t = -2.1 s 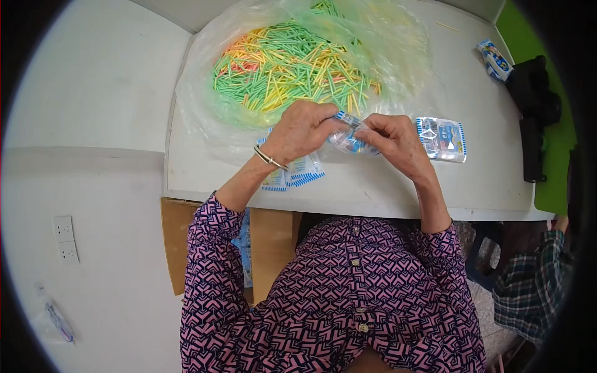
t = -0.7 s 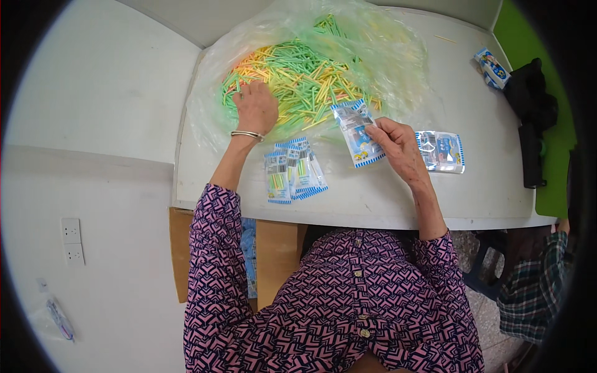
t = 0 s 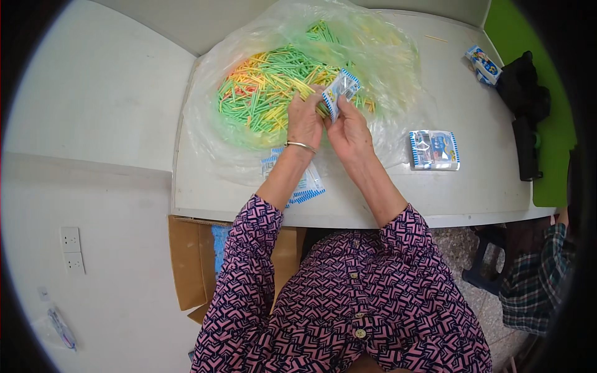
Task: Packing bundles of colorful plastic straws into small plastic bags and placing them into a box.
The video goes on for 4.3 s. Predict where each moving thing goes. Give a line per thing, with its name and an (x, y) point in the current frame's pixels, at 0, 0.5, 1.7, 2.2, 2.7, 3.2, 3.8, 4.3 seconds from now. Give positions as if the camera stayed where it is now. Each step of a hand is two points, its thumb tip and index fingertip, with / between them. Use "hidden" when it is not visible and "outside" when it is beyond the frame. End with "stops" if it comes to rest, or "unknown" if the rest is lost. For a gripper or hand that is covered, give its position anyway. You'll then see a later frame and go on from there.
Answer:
small blue-striped plastic bag: (340, 92) (333, 116) (340, 135) (341, 134) (361, 127) (362, 128) (350, 141) (346, 147)
bundle of green and yellow straws: (312, 97) (290, 89) (342, 137) (341, 143) (359, 139) (360, 139) (350, 151) (346, 156)
single yellow straw: hidden hidden hidden hidden hidden hidden (317, 87) (341, 114)
left hand: (317, 91)/(319, 87) (275, 69)/(287, 72) (336, 136)/(333, 101) (343, 127)/(344, 102) (312, 110)/(316, 100) (304, 126)/(304, 126) (321, 92)/(313, 73) (338, 117)/(339, 105)
right hand: (341, 95)/(334, 89) (342, 113)/(340, 121) (351, 132)/(342, 132) (343, 146)/(338, 143) (359, 136)/(354, 138) (361, 136)/(355, 138) (349, 147)/(346, 150) (346, 153)/(348, 161)

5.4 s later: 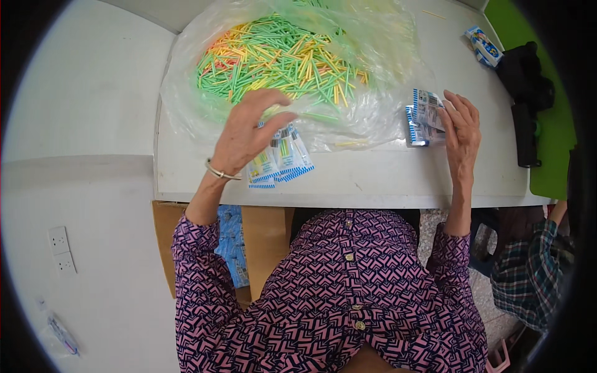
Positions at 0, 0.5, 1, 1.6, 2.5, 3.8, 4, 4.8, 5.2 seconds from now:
small blue-striped plastic bag: (431, 111) (369, 121) (358, 136) (369, 124) (369, 121) (330, 52) (328, 52) (328, 84) (335, 103)
bundle of green and yellow straws: (261, 164) (255, 153) (255, 153) (255, 153) (255, 153) (255, 153) (255, 153) hidden hidden
bundle of orange, yellow and green straws: hidden hidden hidden hidden (294, 52) (307, 69) (309, 71) (278, 53) (298, 53)
left hand: (292, 121)/(288, 100) (349, 125)/(345, 117) (333, 125)/(335, 119) (315, 80)/(302, 56) (306, 70)/(306, 61) (310, 53)/(302, 50) (309, 55)/(306, 53) (255, 29)/(271, 35) (279, 23)/(298, 32)
right hand: (440, 112)/(441, 99) (377, 118)/(380, 90) (364, 131)/(366, 125) (381, 123)/(385, 122) (380, 120)/(383, 121) (329, 57)/(319, 52) (328, 57)/(320, 52) (339, 83)/(335, 87) (342, 102)/(338, 109)

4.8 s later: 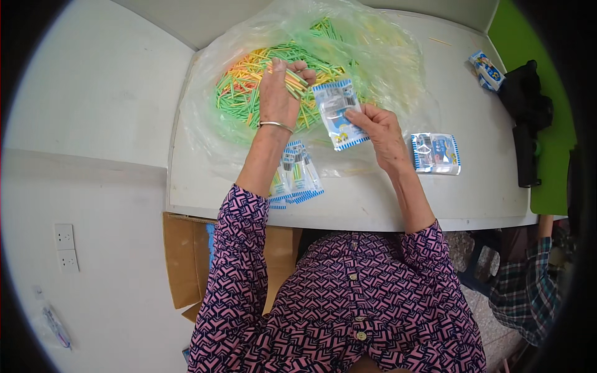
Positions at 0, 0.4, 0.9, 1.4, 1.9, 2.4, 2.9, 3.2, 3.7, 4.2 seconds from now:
small blue-striped plastic bag: (340, 115) (346, 133) (348, 139) (346, 149) (344, 154) (346, 153) (350, 152) (345, 137) (336, 141) (323, 148)
bundle of orange, yellow and green straws: (295, 82) (314, 85) (323, 100) (319, 106) (317, 111) (317, 118) (327, 120) (342, 142) (335, 150) (325, 157)
left hand: (275, 57)/(289, 64) (299, 55)/(315, 64) (316, 77)/(329, 83) (311, 80)/(328, 88) (309, 80)/(326, 93) (309, 96)/(320, 99) (334, 117)/(339, 107) (334, 126)/(330, 103) (338, 132)/(338, 109) (327, 140)/(324, 121)
right hand: (350, 112)/(346, 117) (353, 131)/(349, 137) (355, 134)/(351, 142) (353, 142)/(347, 148) (352, 148)/(347, 153) (353, 148)/(348, 154) (353, 145)/(348, 151) (355, 137)/(344, 137) (343, 149)/(336, 146) (340, 165)/(337, 156)

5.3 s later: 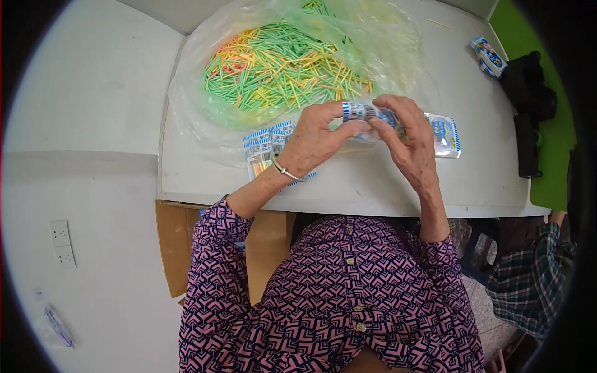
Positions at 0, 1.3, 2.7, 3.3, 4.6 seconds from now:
small blue-striped plastic bag: (369, 119) (344, 134) (360, 115) (347, 79) (339, 92)
left hand: (366, 128)/(367, 121) (285, 99)/(281, 89) (287, 79)/(290, 64) (281, 57)/(286, 54) (293, 51)/(297, 55)
right hand: (378, 122)/(380, 102) (358, 139)/(363, 140) (371, 120)/(373, 127) (353, 84)/(345, 81) (346, 95)/(340, 93)

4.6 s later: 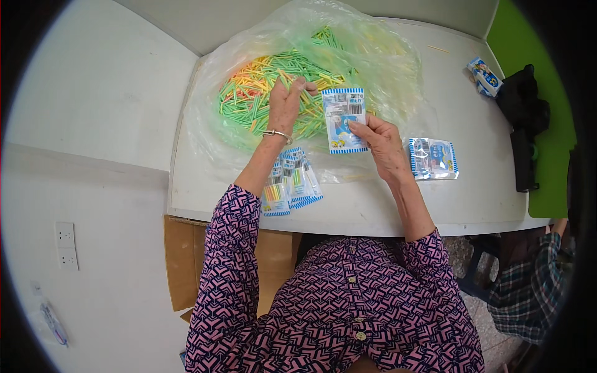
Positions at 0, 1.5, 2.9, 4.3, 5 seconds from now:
small blue-striped plastic bag: (345, 120) (349, 147) (353, 164) (354, 140) (355, 146)
bundle of green, yellow and orange straws: (294, 87) (309, 94) (330, 122) (348, 148) (349, 152)
left hand: (304, 80)/(307, 83) (302, 69)/(318, 85) (330, 107)/(340, 116) (344, 128)/(350, 107) (353, 133)/(351, 108)
right hand: (352, 123)/(346, 121) (357, 146)/(357, 157) (355, 166)/(351, 167) (357, 143)/(348, 144) (348, 154)/(345, 154)

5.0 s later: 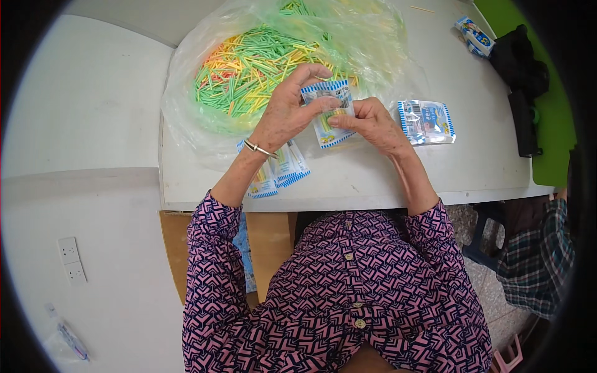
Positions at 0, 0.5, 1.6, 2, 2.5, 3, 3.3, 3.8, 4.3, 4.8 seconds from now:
small blue-striped plastic bag: (330, 114) (265, 165) (264, 160) stops
small blue-striped plastic bag: (426, 122) (423, 120) (354, 141) (356, 140) (394, 111) (373, 112) (364, 97) (313, 61) (310, 64) (321, 108)
bundle of green, yellow and orange straws: (330, 122) (269, 170) hidden hidden hidden (274, 172) stops
bundle of mostly green straws: hidden hidden hidden hidden hidden (277, 74) (275, 71) (292, 76) (285, 70) (262, 58)
left hand: (333, 100)/(328, 75) (266, 142)/(261, 125) (340, 145)/(339, 137) (341, 134)/(337, 129) (329, 97)/(296, 88) (297, 87)/(288, 79) (282, 74)/(277, 77) (287, 62)/(290, 65) (292, 67)/(296, 63) (258, 44)/(276, 51)
right hand: (332, 124)/(329, 124) (430, 112)/(435, 97) (365, 145)/(369, 136) (368, 140)/(370, 135) (405, 112)/(410, 123) (387, 114)/(391, 119) (370, 99)/(367, 109) (318, 62)/(309, 59) (321, 64)/(313, 60) (331, 103)/(334, 114)

